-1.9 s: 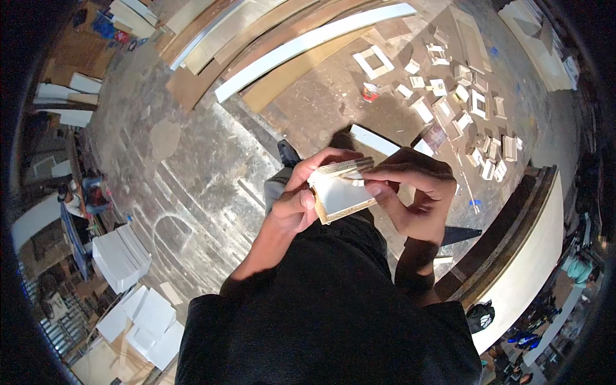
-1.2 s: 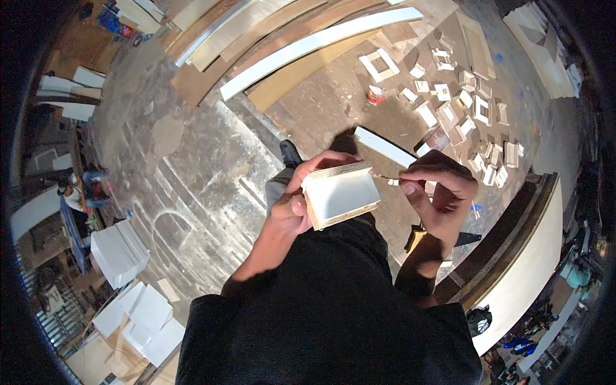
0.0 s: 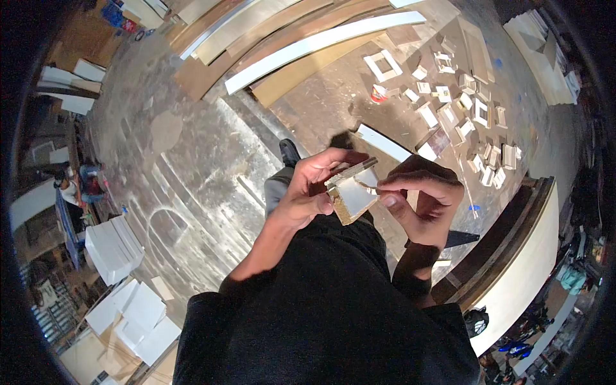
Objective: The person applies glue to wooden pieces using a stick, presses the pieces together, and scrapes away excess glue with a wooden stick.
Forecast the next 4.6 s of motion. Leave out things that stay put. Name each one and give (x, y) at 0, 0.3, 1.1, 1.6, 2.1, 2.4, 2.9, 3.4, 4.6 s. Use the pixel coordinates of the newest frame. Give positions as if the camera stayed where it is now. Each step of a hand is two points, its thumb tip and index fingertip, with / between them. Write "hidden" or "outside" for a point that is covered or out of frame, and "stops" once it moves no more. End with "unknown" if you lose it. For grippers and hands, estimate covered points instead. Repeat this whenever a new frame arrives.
white-faced wooden corner assembly: (352, 192) (355, 194) (363, 192) (366, 190) (362, 184) (361, 182) (364, 183) (368, 187) (361, 188)
short wooden glue stick: (368, 188) (365, 200) (367, 211) (371, 211) (378, 204) (371, 201) (379, 202) (378, 210) (371, 210)
left hand: (330, 205)/(358, 153) (344, 214)/(357, 155) (365, 223)/(365, 162) (368, 222)/(368, 162) (367, 214)/(363, 157) (366, 212)/(359, 154) (371, 216)/(362, 156) (372, 219)/(365, 159) (365, 217)/(358, 157)
right hand: (383, 189)/(383, 182) (380, 198)/(382, 192) (379, 215)/(383, 207) (389, 212)/(389, 203) (396, 209)/(397, 197) (387, 206)/(388, 195) (396, 202)/(397, 193) (397, 216)/(395, 204) (392, 216)/(394, 205)

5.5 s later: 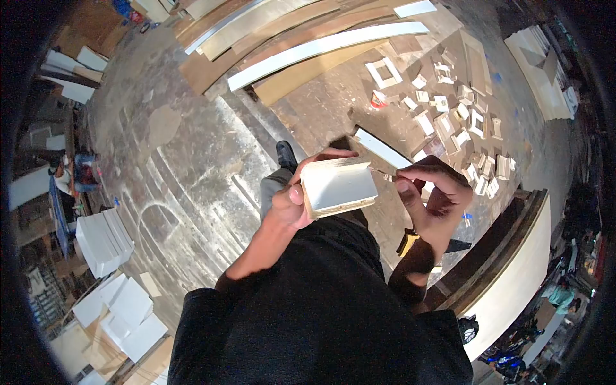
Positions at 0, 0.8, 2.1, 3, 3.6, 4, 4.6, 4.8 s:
white-faced wooden corner assembly: (339, 188) (345, 194) (257, 135) (219, 44) (207, 20) (226, 9) (243, 6) (255, 11)
short wooden glue stick: (386, 176) (381, 185) (314, 113) (236, 13) (218, 11) outside outside (292, 1)
left hand: (295, 194)/(353, 156) (306, 204)/(357, 158) (193, 154)/(268, 112) (174, 58)/(226, 36) (187, 27)/(211, 16) (210, 17)/(227, 6) (223, 13)/outside (233, 23)/(257, 3)
right hand: (399, 177)/(403, 172) (389, 189)/(394, 183) (328, 116)/(330, 102) (250, 9)/(244, 2) (229, 7)/(222, 1) (260, 2)/outside (269, 1)/outside (297, 12)/outside

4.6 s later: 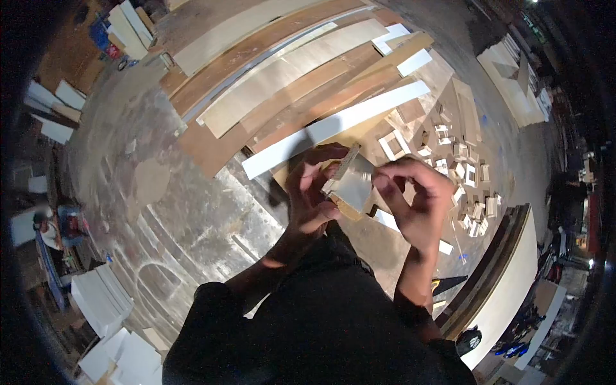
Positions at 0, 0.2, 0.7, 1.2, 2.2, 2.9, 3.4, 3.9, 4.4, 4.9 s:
white-faced wooden corner assembly: (350, 183) (358, 184) (381, 195) (361, 193) (374, 194) (452, 251) (462, 267) (461, 270) (464, 275) (482, 285)
short wooden glue stick: (368, 176) (397, 177) (398, 218) (402, 220) (377, 254) (414, 270) (423, 271) (422, 268) (421, 265) (489, 293)
left hand: (341, 209)/(338, 151) (344, 210)/(344, 153) (369, 225)/(363, 162) (350, 223)/(342, 161) (355, 200)/(364, 174) (452, 262)/(451, 235) (464, 278)/(458, 252) (467, 279)/(454, 256) (465, 286)/(460, 258) (481, 299)/(480, 264)
right hand: (379, 180)/(382, 168) (399, 191)/(406, 178) (409, 229)/(417, 218) (405, 230)/(411, 221) (379, 257)/(379, 256) (414, 272)/(415, 270) (424, 269)/(424, 267) (432, 263)/(434, 262) (421, 269)/(423, 265) (488, 297)/(490, 292)

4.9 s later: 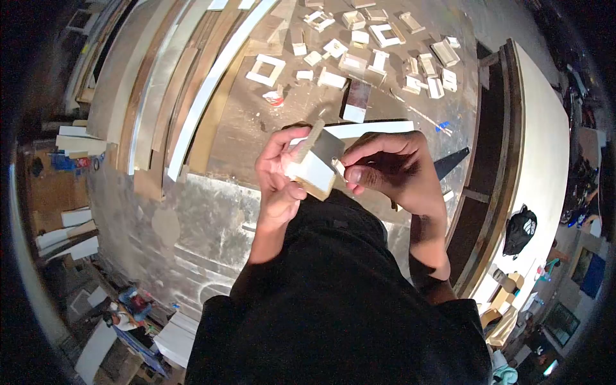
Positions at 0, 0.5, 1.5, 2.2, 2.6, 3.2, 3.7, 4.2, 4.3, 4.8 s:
white-faced wooden corner assembly: (317, 161) (264, 168) (202, 171) (192, 168) hidden hidden hidden (161, 159) (164, 157) (180, 150)
short wooden glue stick: (339, 168) (268, 188) (178, 196) (165, 195) (161, 198) (158, 195) (150, 192) (168, 161) (181, 145) (281, 156)
left hand: (305, 188)/(302, 127) (262, 206)/(243, 131) (196, 206)/(197, 144) (180, 206)/(193, 139) unknown
right hand: (348, 177)/(345, 164) (293, 192)/(277, 183) (194, 208)/(178, 194) (179, 215)/(165, 193) (177, 219)/(159, 197) (170, 212)/(156, 191) (161, 206)/(149, 192) (169, 163)/(173, 160) (183, 146)/(184, 149) (283, 157)/(280, 157)

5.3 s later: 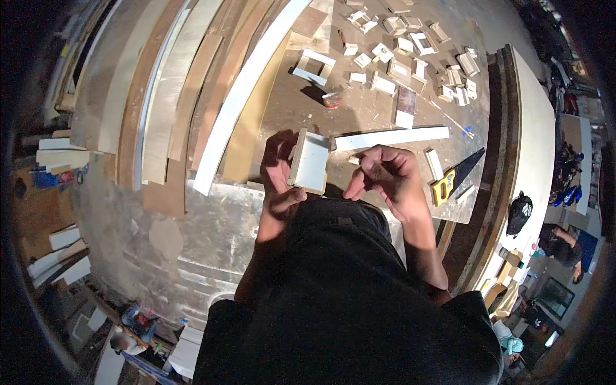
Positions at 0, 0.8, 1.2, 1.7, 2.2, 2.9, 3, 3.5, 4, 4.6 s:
white-faced wooden corner assembly: (310, 162) (303, 159) (309, 169) (323, 183) (359, 190) (373, 190) (375, 192) (374, 193) (377, 196) (385, 203)
short wooden glue stick: (355, 161) (359, 185) (367, 203) (367, 220) (374, 225) (389, 227) (389, 227) (385, 226) (383, 235) (389, 237)
left hand: (306, 194)/(290, 129) (296, 196)/(281, 125) (307, 212)/(284, 129) (323, 229)/(294, 144) (365, 249)/(319, 152) (382, 245)/(341, 158) (382, 244)/(341, 155) (383, 246)/(346, 161) (384, 249)/(353, 160) (387, 254)/(363, 165)
right hand: (367, 159)/(358, 166) (372, 188)/(377, 188) (379, 206)/(386, 202) (381, 221)/(385, 211) (389, 226)/(392, 220) (406, 237)/(409, 230) (408, 234)/(414, 228) (407, 231)/(408, 222) (403, 252)/(401, 235) (412, 249)/(405, 241)

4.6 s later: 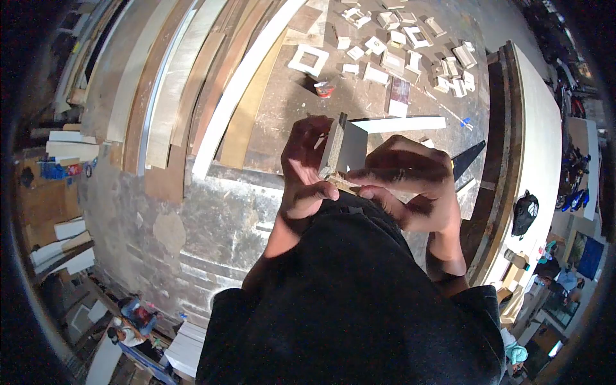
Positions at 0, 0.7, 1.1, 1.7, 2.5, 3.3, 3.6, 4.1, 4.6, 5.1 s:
white-faced wooden corner assembly: (344, 152) (352, 161) (324, 157) (309, 159) (334, 156) stops
short wooden glue stick: (342, 179) (352, 190) (377, 147) (358, 153) (347, 157) (375, 162) (401, 152) (472, 127) stops
left hand: (338, 195)/(321, 117) (349, 207)/(333, 126) (320, 191)/(304, 126) (305, 191)/(282, 130) (302, 194)/(282, 157) (316, 184)/(301, 160) (339, 174)/(324, 157) (386, 179)/(376, 165) (394, 170)/(383, 159) (406, 164)/(397, 153)
right hand: (373, 198)/(357, 180) (381, 205)/(369, 190) (384, 155)/(380, 151) (361, 153)/(362, 148) (337, 156)/(338, 160) (373, 167)/(375, 161) (401, 156)/(400, 156) (472, 131)/(472, 125) (475, 127)/(475, 124) (479, 126)/(478, 124)

